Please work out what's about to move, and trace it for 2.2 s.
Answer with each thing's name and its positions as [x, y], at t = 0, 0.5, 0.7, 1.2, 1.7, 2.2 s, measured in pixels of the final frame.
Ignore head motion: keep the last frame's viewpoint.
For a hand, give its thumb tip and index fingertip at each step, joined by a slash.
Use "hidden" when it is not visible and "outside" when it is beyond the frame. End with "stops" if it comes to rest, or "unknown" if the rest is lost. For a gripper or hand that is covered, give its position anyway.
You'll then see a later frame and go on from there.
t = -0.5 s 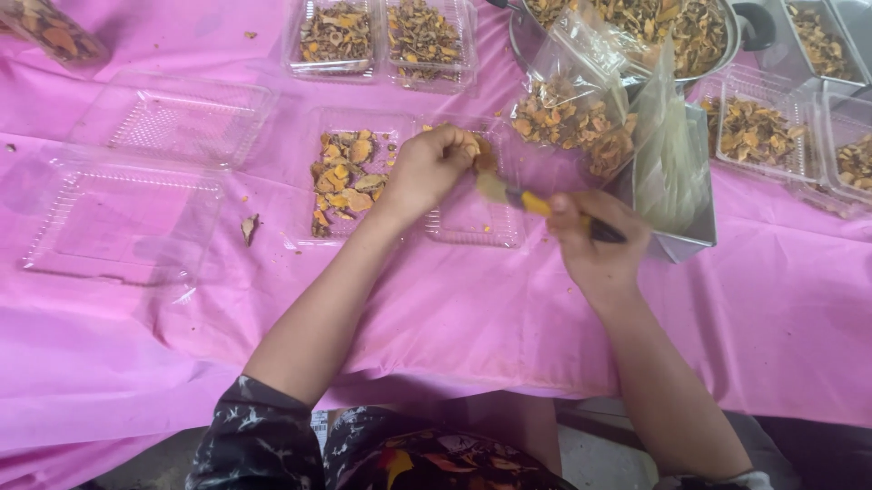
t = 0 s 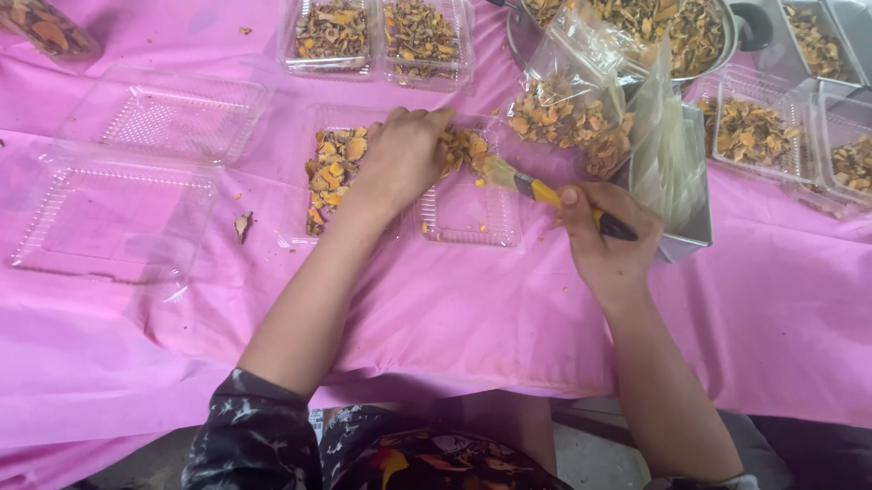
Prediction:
yellow and black paintbrush: [552, 196] [534, 203] [538, 201] [546, 188] stops
left hand: [441, 154]/[450, 129] [429, 201]/[431, 205] [423, 200]/[428, 210] [408, 186]/[415, 185] [419, 187]/[423, 190] [436, 195]/[443, 200]
right hand: [567, 184]/[562, 199] [535, 191]/[537, 206] [542, 187]/[542, 199] [544, 179]/[543, 189] [550, 176]/[549, 183] [549, 179]/[550, 186]

